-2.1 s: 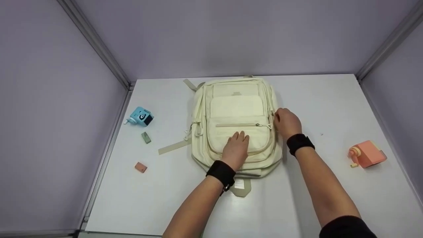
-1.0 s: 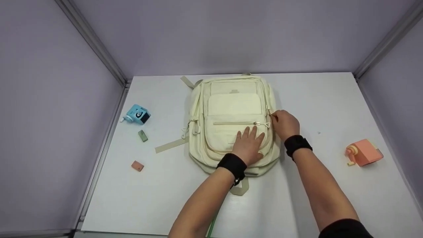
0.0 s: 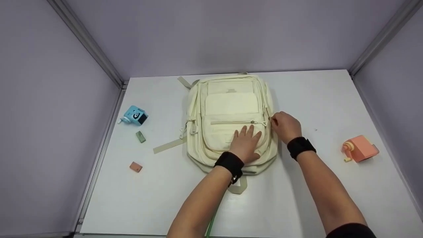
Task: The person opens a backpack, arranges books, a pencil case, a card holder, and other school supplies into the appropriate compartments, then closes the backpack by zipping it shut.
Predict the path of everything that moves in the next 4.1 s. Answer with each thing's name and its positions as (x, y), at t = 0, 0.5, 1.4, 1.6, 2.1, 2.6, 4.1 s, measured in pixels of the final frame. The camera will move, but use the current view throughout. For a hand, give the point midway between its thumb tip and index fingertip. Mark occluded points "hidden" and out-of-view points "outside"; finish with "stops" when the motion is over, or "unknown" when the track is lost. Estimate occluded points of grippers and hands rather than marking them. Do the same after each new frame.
right hand: (271, 120) (271, 121) (272, 125) (272, 127) (273, 132) (274, 136) (272, 152)

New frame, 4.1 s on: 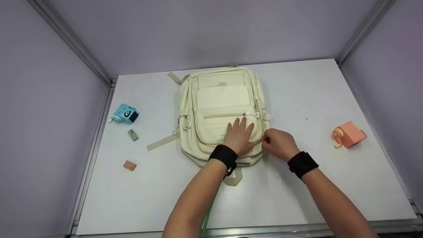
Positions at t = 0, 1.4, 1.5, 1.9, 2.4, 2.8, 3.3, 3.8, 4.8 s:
left hand: (253, 132) (240, 143) (240, 143) (240, 143) (240, 144) (232, 148) (223, 150) stops
right hand: (265, 142) (261, 143) (260, 144) (255, 148) (249, 149) (250, 148) (250, 149) (249, 149) (234, 152)

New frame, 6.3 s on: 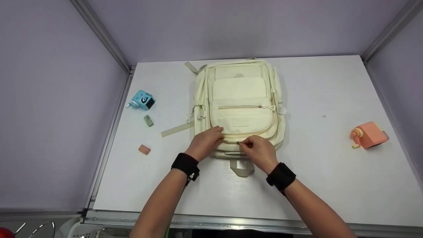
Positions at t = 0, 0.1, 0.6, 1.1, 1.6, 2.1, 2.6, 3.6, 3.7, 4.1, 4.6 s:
left hand: (224, 138) (225, 138) (225, 139) (227, 141) (222, 141) (219, 144) (213, 143) (216, 142) (215, 142) (212, 138) (208, 129)
right hand: (241, 144) (238, 144) (228, 144) (229, 143) (232, 138) (226, 142) (227, 142) (220, 140) stops

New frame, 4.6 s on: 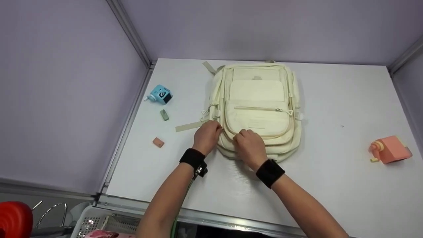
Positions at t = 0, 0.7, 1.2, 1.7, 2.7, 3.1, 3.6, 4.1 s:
left hand: (222, 128) (222, 128) (220, 120) (220, 110) (221, 100) (221, 103) (239, 121) (253, 131)
right hand: (234, 139) (229, 132) (230, 130) (230, 131) (231, 131) (233, 137) (268, 143) (276, 128)

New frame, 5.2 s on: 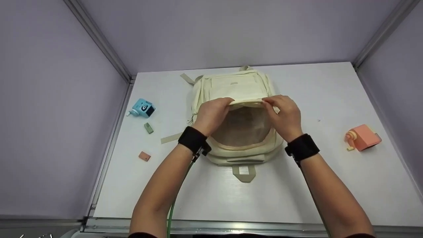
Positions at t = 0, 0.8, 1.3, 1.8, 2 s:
orange crank pencil sharpener: (363, 138) (360, 133) (361, 136) (339, 123) (309, 118)
right hand: (265, 101) (359, 125) (364, 134) (342, 122) (311, 118)

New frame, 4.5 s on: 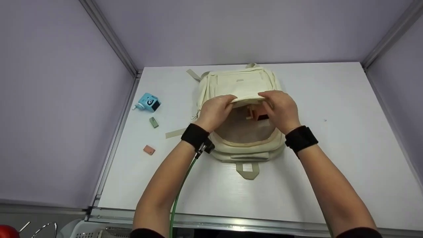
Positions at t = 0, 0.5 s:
left hand: (236, 101) (216, 100)

